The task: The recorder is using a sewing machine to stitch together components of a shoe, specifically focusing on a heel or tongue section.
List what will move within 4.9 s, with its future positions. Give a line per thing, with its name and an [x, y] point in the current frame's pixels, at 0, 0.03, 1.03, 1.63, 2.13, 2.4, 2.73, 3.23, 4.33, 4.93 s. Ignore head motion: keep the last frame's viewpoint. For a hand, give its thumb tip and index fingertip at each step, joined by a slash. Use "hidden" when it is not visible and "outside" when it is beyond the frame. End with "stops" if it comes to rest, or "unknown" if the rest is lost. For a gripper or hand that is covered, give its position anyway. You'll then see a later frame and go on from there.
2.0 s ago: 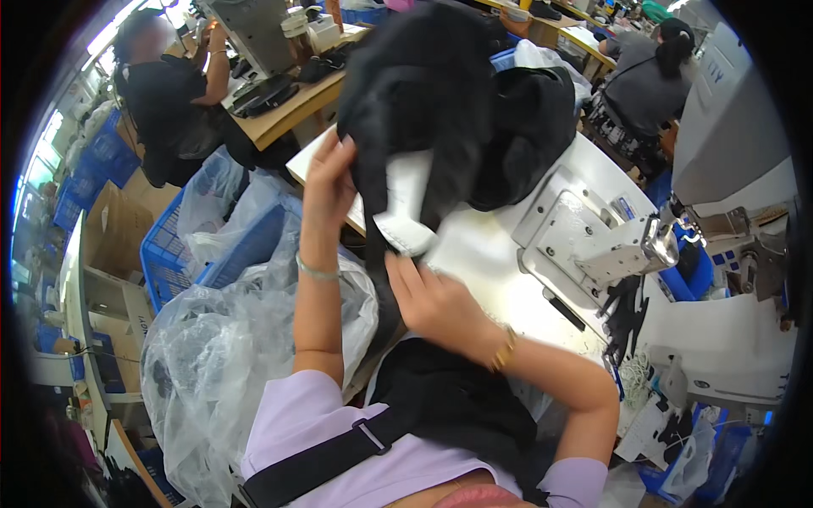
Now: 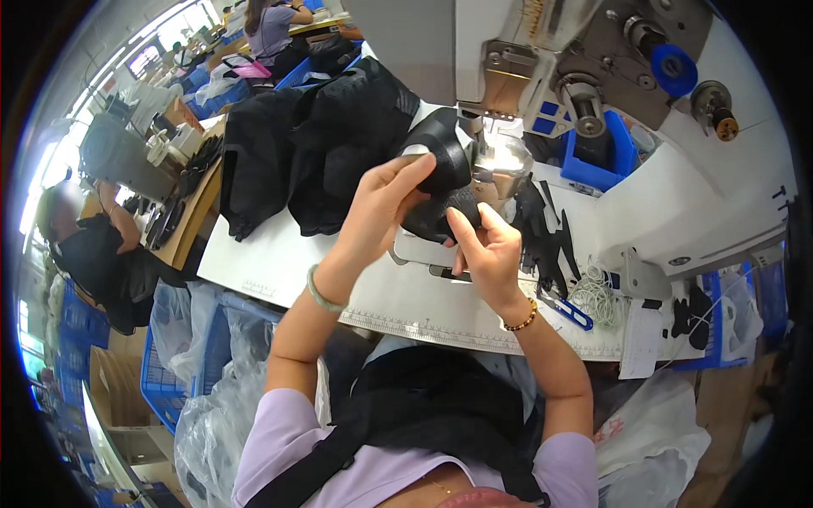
black shoe upper: [438, 175] [440, 174] [467, 181] [463, 170] [463, 170] [463, 170] [463, 170] [463, 170] [465, 191] [465, 196]
black webbing strip: [447, 273] [447, 273] [463, 280] [465, 280] [473, 284] [474, 285] [470, 264] [488, 267] [478, 165] [481, 166]
left hand: [399, 147]/[428, 155] [416, 146]/[437, 154] [414, 193]/[426, 176] [444, 289]/[468, 268] [469, 286]/[478, 269] [468, 283]/[475, 271] [463, 266]/[472, 260] [467, 262]/[470, 269] [463, 159]/[459, 173] [469, 164]/[463, 173]
right hand: [451, 220]/[455, 233] [452, 217]/[455, 230] [481, 284]/[484, 276] [477, 289]/[476, 285] [481, 282]/[483, 274] [480, 278]/[484, 271] [477, 273]/[489, 255] [484, 284]/[489, 250] [490, 205]/[499, 182] [484, 215]/[494, 173]

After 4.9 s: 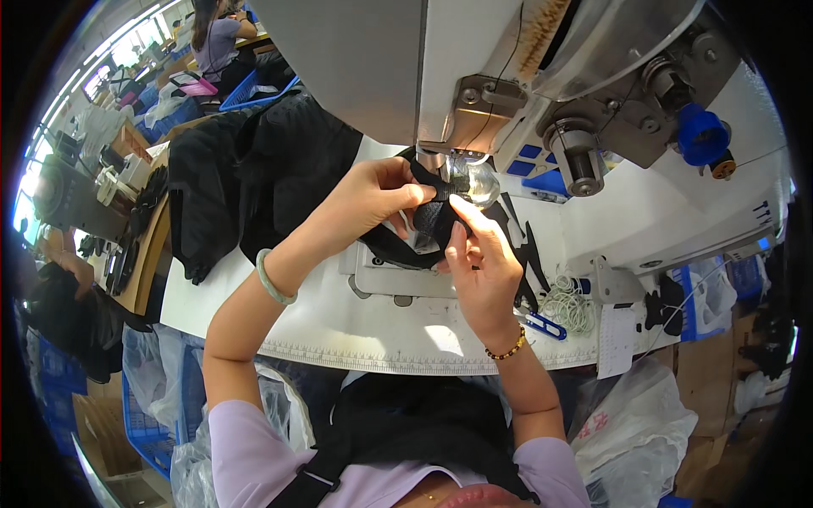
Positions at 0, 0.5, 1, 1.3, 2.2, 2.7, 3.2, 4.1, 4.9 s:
black shoe upper: [426, 226] [427, 225] [424, 220] [419, 221] [428, 223] [425, 221] [292, 259] [312, 283] [220, 247]
black webbing strip: [441, 193] [442, 193] [443, 185] [439, 190] [439, 190] hidden hidden [336, 314] [247, 376]
left hand: [428, 192]/[421, 201] [431, 189]/[430, 194] [433, 180]/[437, 174] [425, 181]/[434, 178] [423, 174]/[430, 173] [419, 171]/[426, 173] [244, 266]/[238, 253] [327, 298]/[327, 290] [188, 291]/[180, 260]
right hand: [447, 243]/[455, 200] [449, 240]/[456, 200] [443, 241]/[456, 193] [442, 238]/[455, 194] [455, 231]/[477, 223] [472, 227]/[488, 224] [329, 267]/[337, 253] [357, 340]/[323, 337] [285, 398]/[258, 380]

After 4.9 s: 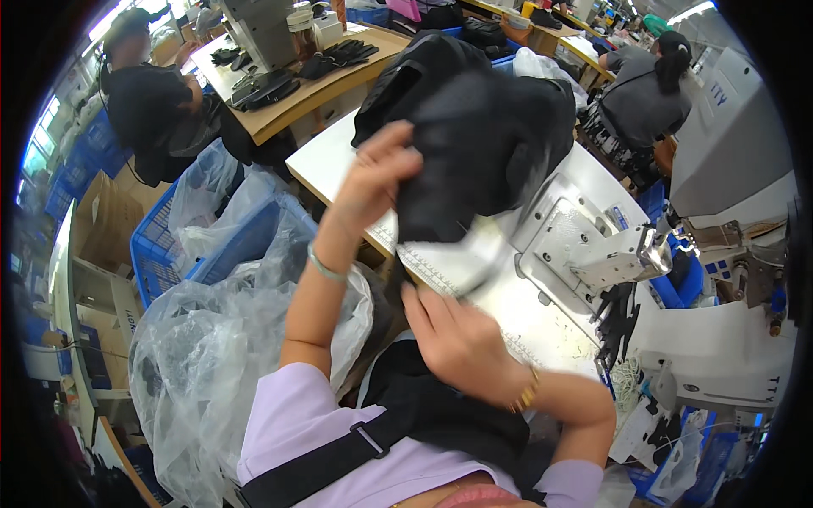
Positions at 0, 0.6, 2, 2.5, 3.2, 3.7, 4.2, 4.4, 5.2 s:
black shoe upper: [470, 152] [422, 95] [435, 95] stops
black shoe upper: [549, 114] [549, 114] [573, 217] [613, 246] [620, 242] stops
black webbing strip: hidden hidden hidden hidden [660, 298] [628, 287] [623, 306] [603, 322] [596, 306]
left hand: [402, 159]/[408, 128] [377, 80]/[378, 81] [541, 206]/[545, 217] [625, 219]/[615, 230] [628, 192]/[621, 206] [580, 221]/[600, 214] [590, 306]/[615, 302] [582, 309]/[607, 306] [580, 302]/[588, 294]
right hand: [425, 316]/[415, 284] [369, 179]/[371, 157] [522, 321]/[547, 290] [613, 267]/[598, 274] [620, 270]/[611, 266] [628, 276]/[633, 274] [612, 325]/[614, 324] [599, 326]/[598, 315] [587, 310]/[592, 305]

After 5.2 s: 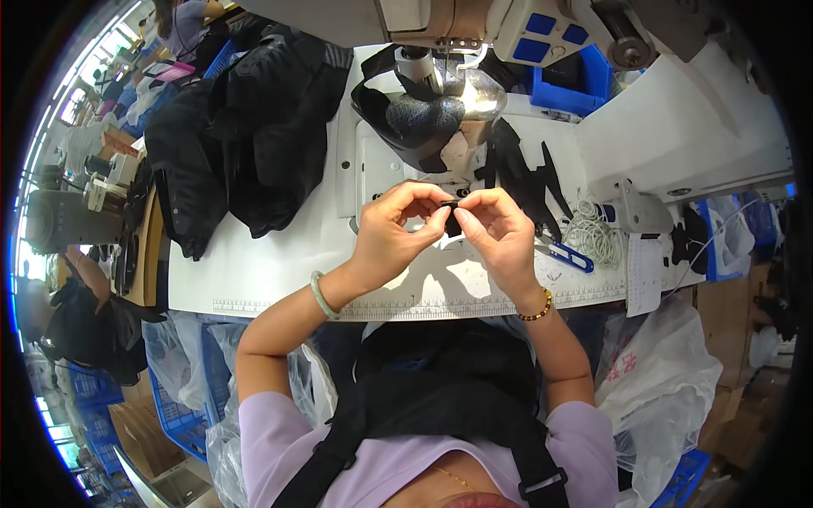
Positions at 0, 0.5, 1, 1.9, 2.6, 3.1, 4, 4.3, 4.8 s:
black shoe upper: [413, 121] [413, 121] [413, 121] [418, 124] [405, 164] [404, 162] [402, 161] [406, 155] [408, 155]
black webbing strip: [451, 216] [444, 215] [458, 221] [416, 91] [430, 104] stops
left hand: [445, 214]/[446, 198] [438, 209]/[439, 199] [438, 220]/[442, 218] [384, 87]/[386, 99] [411, 104]/[411, 117] [412, 101]/[413, 112] [424, 105]/[425, 109] [425, 96]/[426, 102] [417, 96]/[426, 102]
right hand: [459, 217]/[462, 206] [453, 213]/[466, 199] [466, 230]/[464, 193] [445, 142]/[456, 142] [452, 156]/[451, 122] [449, 158]/[447, 119] stops

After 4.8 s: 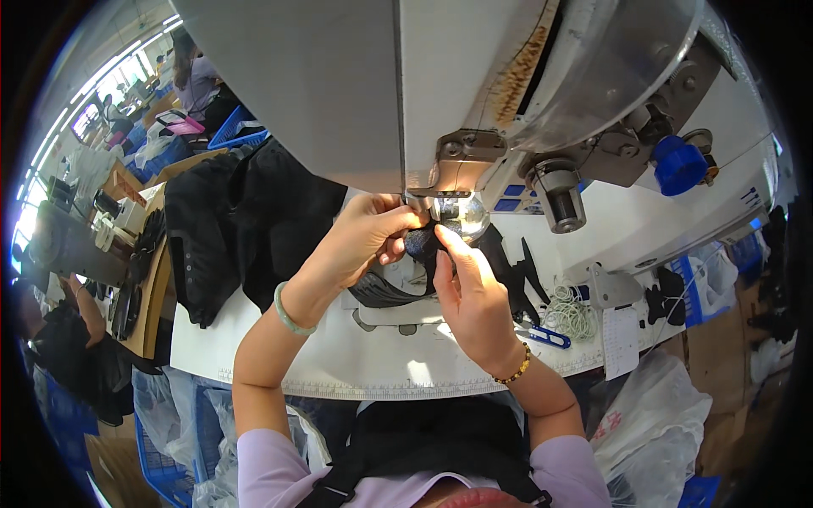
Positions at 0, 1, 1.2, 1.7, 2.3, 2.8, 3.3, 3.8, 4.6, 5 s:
black shoe upper: [409, 260] [419, 258] [416, 259] [391, 290] [322, 319] [333, 324] [341, 326] [233, 308] [201, 230] [203, 233]
black webbing strip: [433, 222] hidden hidden hidden hidden [356, 367] [304, 398] [269, 418] hidden hidden
left hand: [419, 212]/[426, 216] [416, 203]/[419, 215] [419, 201]/[421, 210] [384, 287]/[379, 285] [331, 365]/[356, 363] [343, 348]/[346, 338] [374, 368]/[377, 353] [197, 355]/[185, 316] [160, 237]/[158, 240] [309, 169]/[276, 156]
right hand: [441, 262]/[441, 230] [444, 270]/[468, 259] [443, 275]/[463, 265] [423, 281]/[419, 230] [342, 321]/[345, 300] [379, 379]/[350, 385] [379, 368]/[378, 342] [315, 442]/[279, 423] [217, 340]/[209, 315] [290, 371]/[272, 359]

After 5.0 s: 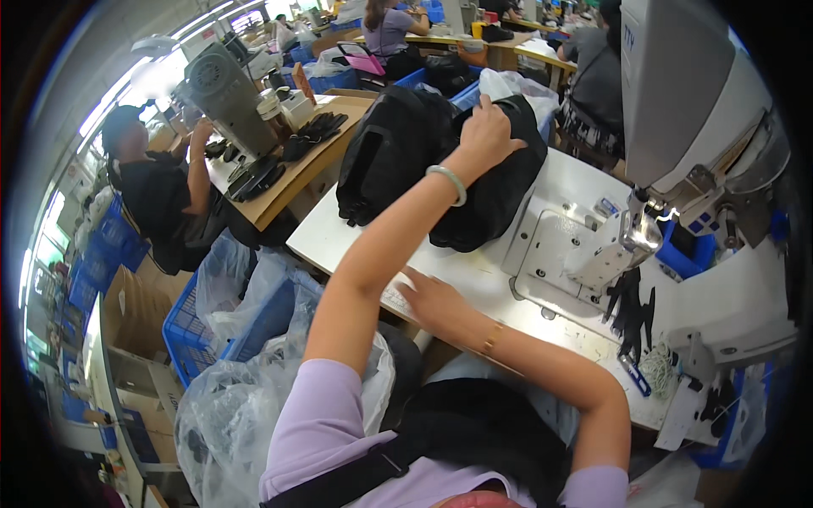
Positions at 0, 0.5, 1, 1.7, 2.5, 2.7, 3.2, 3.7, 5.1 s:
black shoe upper: [495, 171] [488, 103] [552, 271] [605, 238] [593, 232] stops
black webbing strip: [651, 314] [651, 314] [651, 314] [651, 314] [645, 309] [667, 286] [626, 320] [603, 289] [595, 310]
left hand: [519, 144]/[492, 119] [475, 102]/[462, 96] [520, 221]/[555, 239] [613, 196]/[616, 204] [554, 234]/[570, 221] [555, 275]/[575, 273] [611, 318]/[613, 322] [588, 306]/[586, 306] [590, 303]/[598, 296]
right hand: [415, 302]/[404, 284] [520, 324]/[515, 311] [534, 326]/[549, 320] [616, 251]/[601, 257] [649, 298]/[650, 302] [666, 290]/[663, 291] [629, 326]/[636, 314] [614, 314]/[621, 310] [603, 306]/[607, 303]

